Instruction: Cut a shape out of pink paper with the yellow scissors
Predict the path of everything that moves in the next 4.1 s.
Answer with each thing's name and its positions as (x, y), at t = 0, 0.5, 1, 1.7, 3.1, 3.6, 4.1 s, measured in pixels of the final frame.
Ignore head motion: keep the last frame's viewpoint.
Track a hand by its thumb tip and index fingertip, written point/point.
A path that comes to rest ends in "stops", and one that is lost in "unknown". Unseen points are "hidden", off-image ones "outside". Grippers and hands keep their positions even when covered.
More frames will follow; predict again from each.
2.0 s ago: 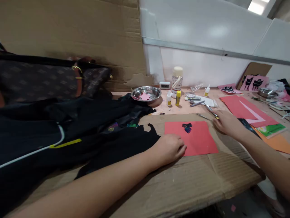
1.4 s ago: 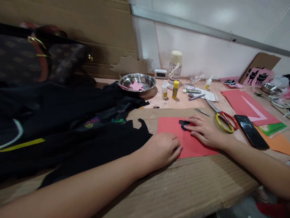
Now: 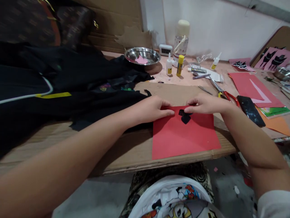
red paper sheet: (185, 133) (178, 137) (176, 138) (177, 137) (188, 126) (185, 129) (185, 129)
small black fabric cutout: (185, 116) (181, 121) (180, 120) (180, 120) (185, 110) stops
left hand: (175, 113)/(170, 117) (178, 119)/(181, 110) (178, 119)/(182, 108) (179, 119)/(182, 108) (177, 117)/(178, 111) (178, 120)/(181, 111) (178, 121)/(181, 112)
right hand: (184, 110)/(189, 114) (181, 117)/(185, 121) (180, 121)/(185, 122) (182, 121)/(187, 121) (196, 93)/(189, 92) (190, 121)/(184, 112) (191, 120)/(188, 108)

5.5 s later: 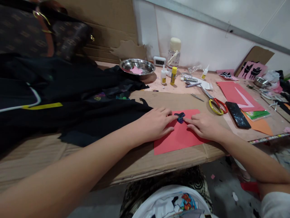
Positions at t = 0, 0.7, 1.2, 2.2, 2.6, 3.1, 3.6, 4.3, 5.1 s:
red paper sheet: (179, 134) (179, 134) (179, 134) (179, 134) (179, 134) (179, 134) (179, 134) (179, 134) (179, 121)
pink paper piece: (136, 70) (136, 70) (136, 70) (136, 70) (136, 70) (136, 70) (136, 70) (125, 32) (164, 98)
left hand: (173, 128)/(177, 119) (173, 128)/(177, 121) (173, 128)/(177, 122) (121, 72)/(117, 80) (128, 81)/(128, 88) (117, 63)/(117, 70) (129, 69)/(120, 63) (124, 41)/(124, 28) (154, 88)/(154, 88)
right hand: (187, 126)/(184, 123) (185, 127)/(182, 121) (185, 126)/(181, 119) (197, 108)/(203, 114) (196, 109)/(201, 115) (196, 111)/(204, 118) (193, 113)/(201, 120) (199, 107)/(205, 115) (192, 137)/(188, 117)

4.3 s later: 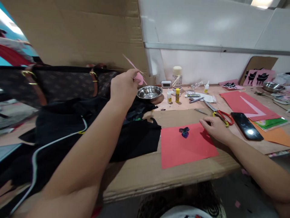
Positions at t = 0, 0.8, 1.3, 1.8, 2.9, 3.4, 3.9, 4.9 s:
yellow and red handled scissors: (219, 115) (219, 115) (219, 115) (219, 115) hidden hidden hidden (181, 125)
red paper sheet: (188, 145) (184, 136) (181, 131) stops
pink paper piece: (138, 76) (169, 116) (176, 113) (178, 112) (162, 104) (161, 103) (149, 101) (125, 90)
left hand: (138, 80)/(138, 71) (159, 109)/(160, 109) (166, 114)/(163, 116) (170, 119)/(168, 119) (166, 113)/(164, 113) (165, 111)/(163, 111) (159, 105)/(157, 106) (142, 96)/(141, 99)
right hand: (200, 121)/(207, 128) (197, 151)/(192, 130) (192, 95)/(181, 100) (183, 107)/(185, 111) unknown

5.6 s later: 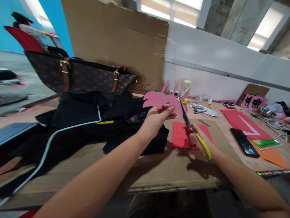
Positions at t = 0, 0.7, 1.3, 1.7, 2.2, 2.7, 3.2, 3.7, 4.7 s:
pink paper piece: (164, 101) (166, 101) (165, 101) (165, 101) (165, 100) (166, 101) (173, 107) (173, 107) (170, 104)

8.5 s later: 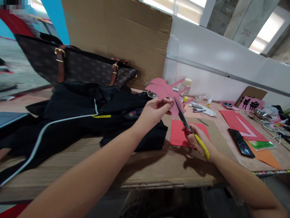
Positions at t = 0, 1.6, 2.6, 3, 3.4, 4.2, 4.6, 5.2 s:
pink paper piece: (166, 93) (168, 96) (168, 94) (168, 95) (168, 94) (169, 95) (170, 95) (174, 92)
left hand: (178, 103)/(172, 106) (181, 104)/(172, 110) (180, 105)/(173, 109) (179, 103)/(171, 109) (179, 105)/(171, 109) (180, 107)/(173, 111) (181, 108)/(174, 112) (177, 110)/(175, 113)

